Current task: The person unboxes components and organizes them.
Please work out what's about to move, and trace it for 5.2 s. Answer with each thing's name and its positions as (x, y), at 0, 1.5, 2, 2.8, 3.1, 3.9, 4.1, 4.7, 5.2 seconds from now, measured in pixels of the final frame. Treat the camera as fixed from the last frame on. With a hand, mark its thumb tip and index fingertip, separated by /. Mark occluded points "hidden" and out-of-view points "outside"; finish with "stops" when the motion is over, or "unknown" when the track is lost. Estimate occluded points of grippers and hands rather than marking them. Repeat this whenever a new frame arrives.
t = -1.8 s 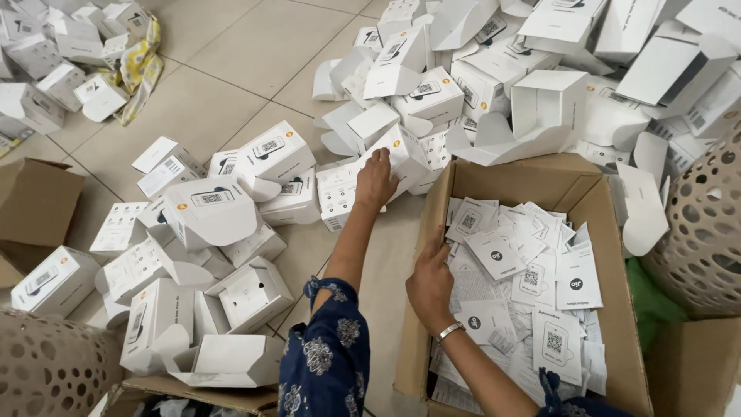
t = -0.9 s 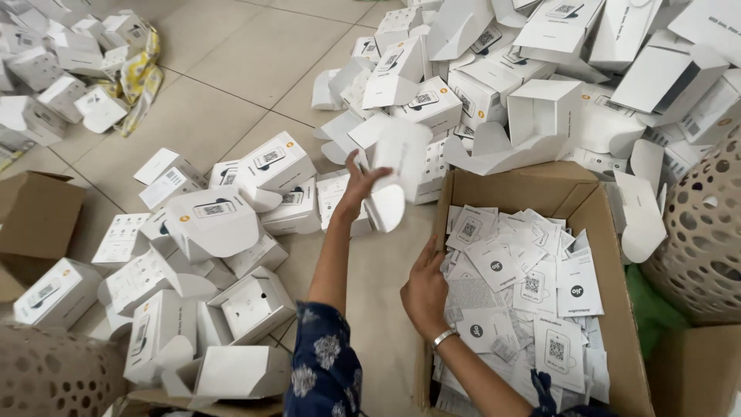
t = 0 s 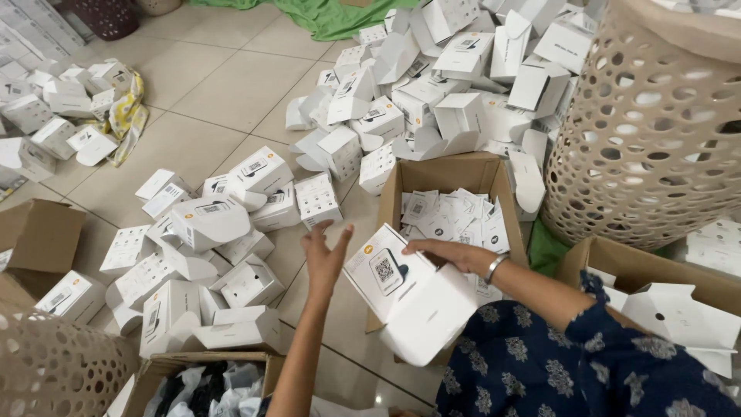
white product box: (377, 168) (361, 137) (359, 189) (439, 137) (467, 119) stops
open white product box: (460, 119) (460, 119) (460, 119) (401, 129) (323, 150) hidden hidden hidden hidden
white product box: (339, 152) (339, 152) (339, 152) (339, 152) (339, 152) (339, 152) (339, 152) (334, 145) (354, 163)
left hand: (355, 232)/(333, 224) (362, 284)/(362, 230) (363, 278)/(359, 226) (360, 283)/(359, 229) (358, 283)/(358, 229) (357, 277)/(354, 224) (359, 280)/(355, 226) (368, 277)/(365, 223) (365, 272)/(362, 220)
right hand: (407, 240)/(409, 239) (378, 170)/(358, 127) (386, 189)/(366, 209) (376, 158)/(374, 137) (351, 171)/(342, 173) (429, 103)/(419, 99) (365, 142)/(349, 128) (346, 155)/(327, 147) (381, 156)/(373, 181)

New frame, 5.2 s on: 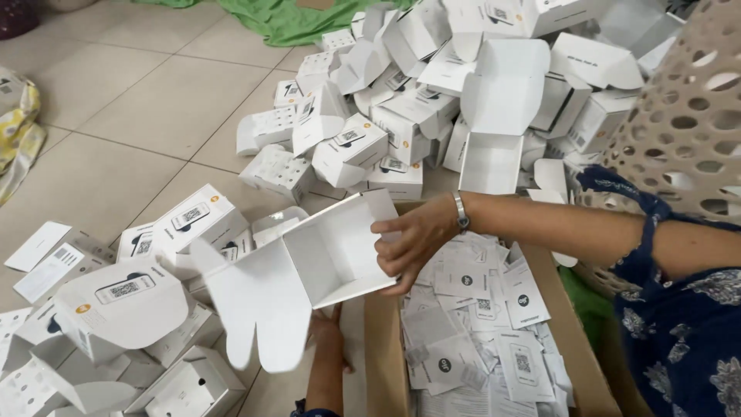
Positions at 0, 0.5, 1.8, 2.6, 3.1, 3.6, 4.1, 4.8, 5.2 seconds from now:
white product box: (278, 226) (278, 226) (416, 329) outside outside outside outside outside outside
black QR code speaker device: hidden hidden hidden hidden hidden outside outside outside (415, 405)
left hand: (346, 372)/(337, 292) (337, 369)/(330, 289) (336, 321)/(340, 287) (405, 396)/(377, 380) (361, 404)/(377, 413) (286, 329)/(303, 305) (364, 399)/(344, 377) (366, 410)/(366, 397) (369, 392)/(367, 376)
right hand: (380, 235)/(371, 282) (421, 99)/(413, 56) (443, 314)/(422, 263) outside/(500, 357) outside/(457, 377) outside outside outside/(415, 397) outside/(430, 394)

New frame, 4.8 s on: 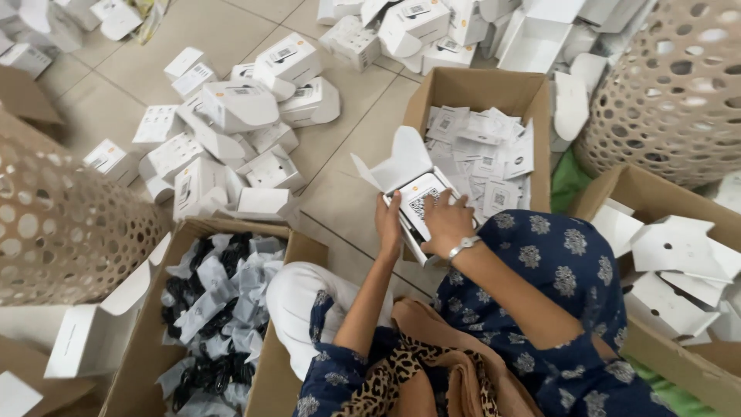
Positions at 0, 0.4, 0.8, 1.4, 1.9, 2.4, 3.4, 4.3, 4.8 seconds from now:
white product box: (421, 217) (432, 217) (459, 216) (521, 206) (704, 341) (680, 385) (491, 261) (561, 253) (457, 231)
black QR code speaker device: (425, 206) (432, 197) (478, 183) (648, 146) outside outside outside outside hidden
white cardboard insert with hole: hidden hidden hidden (566, 191) (566, 191) (566, 191) (516, 276) (720, 273) hidden
black cable in plastic sleeve: hidden hidden hidden hidden hidden hidden (507, 236) (507, 236) (454, 250)
left hand: (398, 192)/(399, 192) (403, 180)/(403, 179) (431, 177)/(427, 167) (476, 162)/(477, 154) (679, 259)/(677, 249) (679, 312)/(677, 304) (452, 190)/(457, 179) (511, 191)/(519, 184) (397, 198)/(404, 189)
right hand: (426, 245)/(433, 195) (443, 220)/(445, 193) (492, 203)/(492, 180) (657, 177)/(682, 150) outside outside (527, 300)/(545, 241) (664, 249)/(672, 238) (455, 262)/(458, 220)

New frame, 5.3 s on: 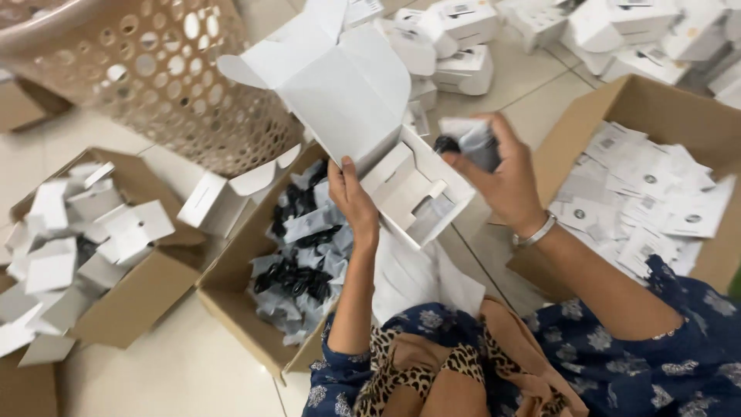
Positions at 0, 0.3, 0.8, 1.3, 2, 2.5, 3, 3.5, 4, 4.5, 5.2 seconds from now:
white product box: (415, 188) (251, 204) (310, 194) (458, 193) (644, 253) (670, 245) (618, 241) (581, 241) (540, 198) (541, 217) (556, 190)
black cable in plastic sleeve: (469, 144) (381, 136) hidden hidden hidden hidden hidden hidden hidden hidden hidden
white folded cardboard tray: (403, 182) (403, 182) (403, 182) (450, 177) hidden hidden hidden hidden hidden hidden hidden
QR code leaflet with clear wrapper: hidden hidden hidden hidden (734, 262) (734, 262) (609, 244) (583, 249) outside hidden hidden
left hand: (344, 159)/(351, 152) (172, 195)/(186, 200) (239, 172)/(254, 179) (413, 135)/(421, 136) (616, 161)/(625, 162) (649, 149)/(653, 158) (596, 157)/(605, 158) (565, 167)/(569, 169) (504, 146)/(510, 138) (531, 176)/(521, 124) (539, 149)/(540, 131)
right hand: (439, 164)/(456, 136) (374, 130)/(383, 125) (354, 159)/(358, 140) (478, 206)/(467, 194) outside outside (624, 272)/(584, 192) (582, 259)/(565, 228) (704, 162)/(729, 179) (640, 143)/(607, 134) (610, 170)/(595, 161)

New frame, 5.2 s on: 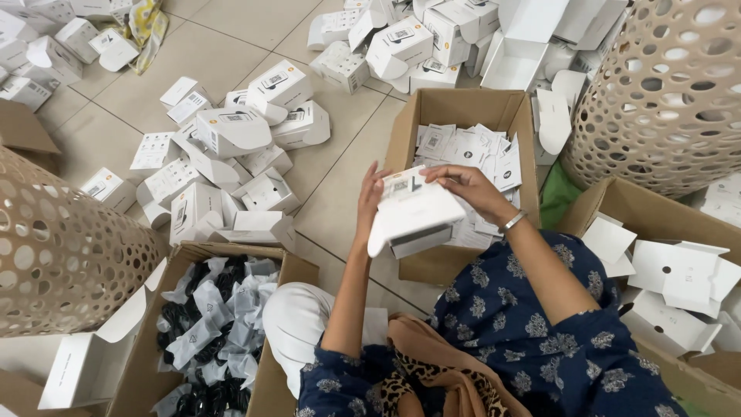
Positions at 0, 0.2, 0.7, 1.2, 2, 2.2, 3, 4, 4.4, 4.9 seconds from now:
white product box: (415, 211) (417, 216) (428, 262) hidden hidden hidden hidden hidden hidden hidden
white product box: (266, 193) (266, 193) (266, 193) (266, 193) (275, 183) (283, 186) (346, 202) (376, 236) stops
white cardboard insert with hole: (266, 193) (266, 193) (266, 193) (266, 193) (266, 193) (266, 193) (266, 193) (382, 239) (371, 202) (533, 161)
left hand: (384, 184)/(382, 167) (402, 209)/(382, 197) (362, 183)/(330, 160) (374, 193)/(355, 175) (311, 196)/(291, 190) (315, 200)/(303, 196) (372, 238)/(373, 235) (346, 225)/(347, 224) (351, 182)/(350, 193) (408, 180)/(411, 170)
right hand: (439, 180)/(427, 177) (427, 207)/(434, 187) (438, 212)/(425, 212) (447, 70)/(457, 60) (414, 171)/(434, 131) (414, 171)/(433, 133) (415, 172)/(437, 134) (400, 231)/(375, 221) (386, 221)/(367, 183) (531, 197)/(546, 152)

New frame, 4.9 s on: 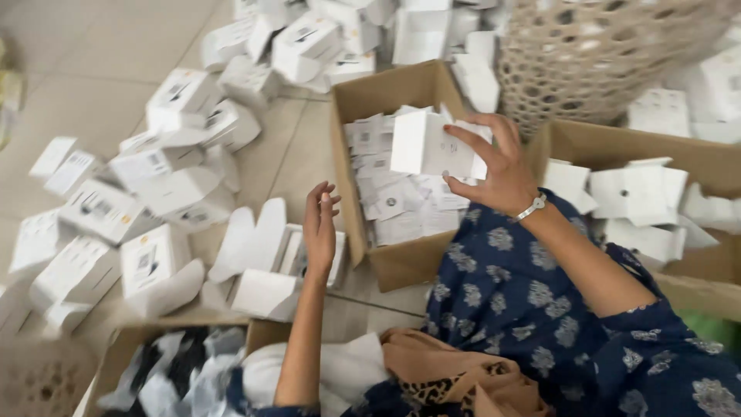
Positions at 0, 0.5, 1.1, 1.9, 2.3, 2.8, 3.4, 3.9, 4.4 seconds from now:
white product box: (310, 255) (310, 255) (318, 258) (328, 253) (290, 287) (290, 287) (307, 246) (317, 215) (375, 257)
white cardboard insert with hole: (438, 145) (637, 173) hidden hidden hidden hidden hidden hidden hidden
black cable in plastic sleeve: (317, 256) (317, 256) (317, 256) (338, 266) (258, 233) (223, 299) (172, 393) hidden hidden
white folded cardboard tray: hidden (302, 257) (302, 257) (302, 257) (302, 257) (302, 257) (302, 257) (302, 257) (370, 250)
left hand: (329, 195)/(332, 182) (573, 158)/(569, 140) (311, 233)/(300, 225) (288, 226)/(275, 220) (185, 277)/(159, 271) (152, 311)/(129, 314) (258, 237)/(237, 236) (267, 231)/(264, 223) (319, 225)/(330, 217)
right hand: (450, 179)/(449, 132) (626, 200)/(655, 164) (367, 245)/(354, 237) (342, 264)/(331, 259) (256, 248)/(265, 234) (214, 277)/(205, 268) (331, 212)/(330, 208) (343, 194)/(345, 176) (398, 287)/(352, 231)

